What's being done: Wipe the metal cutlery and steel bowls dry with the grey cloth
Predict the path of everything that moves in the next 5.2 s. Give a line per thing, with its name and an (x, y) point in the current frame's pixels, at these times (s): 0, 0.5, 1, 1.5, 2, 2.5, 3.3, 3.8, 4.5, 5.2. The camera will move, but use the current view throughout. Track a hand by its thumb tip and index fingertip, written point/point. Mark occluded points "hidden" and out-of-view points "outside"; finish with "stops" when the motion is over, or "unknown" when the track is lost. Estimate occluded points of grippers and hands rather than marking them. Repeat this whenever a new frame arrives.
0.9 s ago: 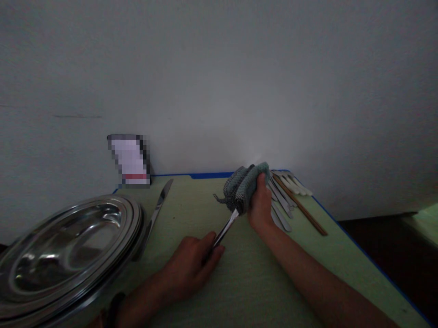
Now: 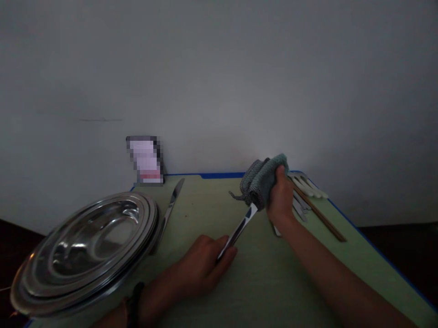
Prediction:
grey cloth: (262, 179) (228, 207) (219, 167) (262, 150) (254, 168) (259, 162) (268, 153) (240, 145) (233, 141) (235, 140)
steel table knife: (250, 214) (223, 225) (221, 186) (239, 164) (236, 180) (243, 178) (253, 167) (245, 154) (244, 145) (251, 138)
left hand: (237, 251)/(233, 261) (231, 240)/(228, 253) (227, 210)/(230, 224) (226, 173)/(228, 189) (223, 194)/(218, 202) (231, 190)/(232, 204) (235, 200)/(242, 203) (233, 189)/(231, 205) (231, 178)/(227, 196) (229, 178)/(222, 198)
right hand: (280, 166)/(267, 183) (240, 190)/(236, 218) (224, 145)/(216, 155) (279, 133)/(270, 134) (287, 136)/(269, 153) unknown

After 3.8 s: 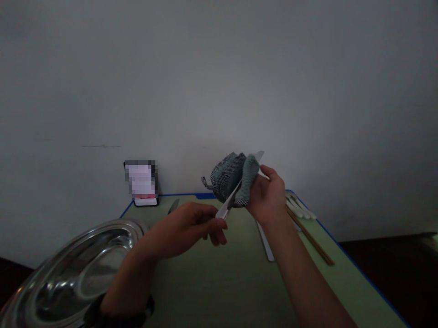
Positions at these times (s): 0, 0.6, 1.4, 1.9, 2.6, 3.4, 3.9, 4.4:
grey cloth: (233, 178) (227, 174) (229, 174) (236, 175) (244, 176) (269, 175) (237, 219) (245, 215)
steel table knife: (238, 188) (237, 179) (243, 173) (239, 188) (240, 192) (243, 203) (238, 204) (272, 222)
left hand: (227, 223)/(225, 239) (225, 212)/(222, 228) (224, 213)/(217, 231) (232, 211)/(226, 226) (228, 214)/(218, 230) (230, 222)/(215, 239) (238, 216)/(231, 234) (256, 233)/(251, 220)
right hand: (254, 164)/(243, 160) (238, 164)/(231, 162) (233, 171)/(228, 171) unknown

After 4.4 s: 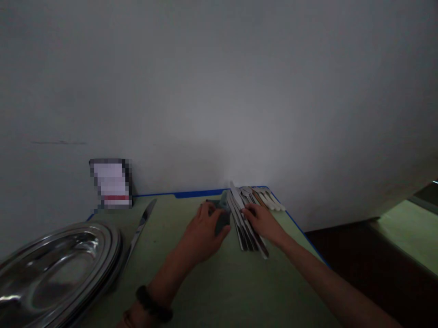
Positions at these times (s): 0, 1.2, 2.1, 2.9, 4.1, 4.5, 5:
grey cloth: (220, 211) (203, 224) (202, 225) (202, 230) (205, 239) (200, 232) (205, 236)
steel table knife: (245, 217) (235, 219) stops
steel table knife: (136, 237) (136, 237) (136, 237) (150, 243) (145, 284) (175, 252) (184, 240)
left hand: (228, 227)/(225, 216) (209, 237)/(204, 237) (185, 250)/(173, 232) (170, 258)/(163, 241) (164, 283)/(161, 284) (179, 251)/(182, 263) (191, 242)/(195, 253)
right hand: (243, 209)/(240, 213) (241, 210)/(237, 204) (220, 234)/(215, 230) (216, 234)/(215, 217) (218, 236)/(220, 214) (210, 229)/(212, 213) (218, 210)/(205, 222)

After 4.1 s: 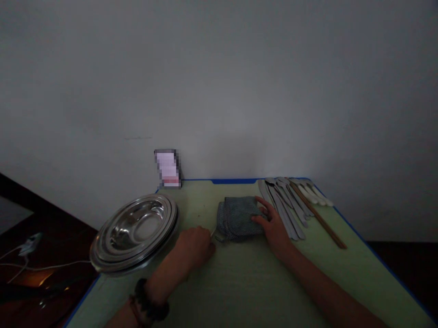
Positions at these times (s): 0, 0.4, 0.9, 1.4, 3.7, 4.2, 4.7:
grey cloth: (240, 217) (235, 210) (240, 214) (238, 217) (240, 213) (238, 207) (240, 208)
steel table knife: (195, 239) (216, 221) (224, 214) (225, 216) (232, 214) (236, 220) (241, 216)
left hand: (207, 243)/(205, 245) (218, 222)/(221, 232) (228, 217)/(231, 227) (229, 218)/(231, 230) (230, 222)/(232, 229) (237, 236)/(238, 234) (235, 234)/(242, 222)
right hand: (252, 216)/(254, 198) (244, 209)/(246, 197) (252, 193)/(239, 202) (242, 215)/(240, 206) (246, 200)/(241, 202) (245, 199)/(242, 200) (246, 202)/(244, 198)

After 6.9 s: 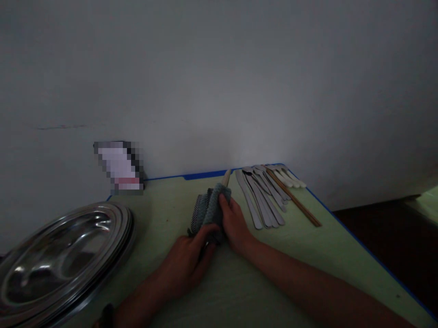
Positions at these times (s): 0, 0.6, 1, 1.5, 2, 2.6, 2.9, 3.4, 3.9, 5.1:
grey cloth: (209, 211) (207, 213) (211, 209) (224, 173) (182, 185) (219, 162) (189, 194) (224, 169) hidden (224, 171)
steel table knife: (215, 211) (213, 212) (215, 212) (219, 202) (199, 193) (216, 198) (198, 190) (218, 201) (210, 198) (213, 206)
left hand: (213, 245)/(219, 234) (210, 244)/(214, 217) (214, 247)/(224, 237) (209, 223)/(211, 234) (198, 220)/(201, 237) (206, 226)/(203, 248) (199, 220)/(198, 238) (208, 228)/(205, 247) (204, 224)/(204, 242) (206, 227)/(200, 249)
right hand: (221, 194)/(212, 196) (210, 200)/(208, 197) (222, 192)/(214, 194) (233, 160)/(225, 158) (197, 163)/(193, 183) (235, 140)/(229, 168) (202, 173)/(196, 197) (246, 146)/(231, 158) unknown

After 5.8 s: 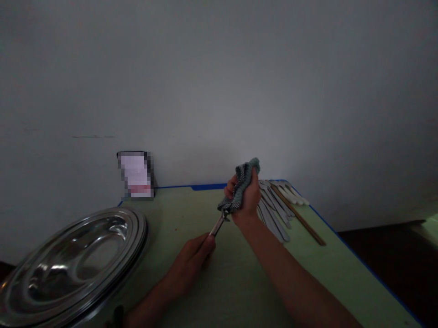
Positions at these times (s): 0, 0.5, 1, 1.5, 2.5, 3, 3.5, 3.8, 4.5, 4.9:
grey cloth: (240, 185) (232, 186) (235, 184) (248, 179) (222, 225) (221, 220) (223, 225) (221, 225) (217, 225) (217, 226)
steel table knife: (224, 215) (219, 215) (224, 206) (222, 202) (192, 199) (184, 196) (196, 197) (198, 203) (191, 199) (192, 195)
left hand: (217, 235)/(209, 258) (215, 233)/(207, 255) (213, 232)/(207, 255) (210, 230)/(205, 253) (193, 217)/(195, 233) (188, 217)/(198, 234) (196, 221)/(200, 239) (198, 221)/(202, 240) (192, 219)/(201, 231) (191, 218)/(202, 223)
right hand: (254, 165)/(242, 176) (246, 171)/(226, 176) (251, 166)/(237, 161) (260, 161)/(249, 161) (239, 203)/(234, 193) (217, 240)/(220, 232) (233, 229)/(232, 237) (224, 238)/(227, 231) (221, 219)/(218, 216) (215, 234)/(216, 234)

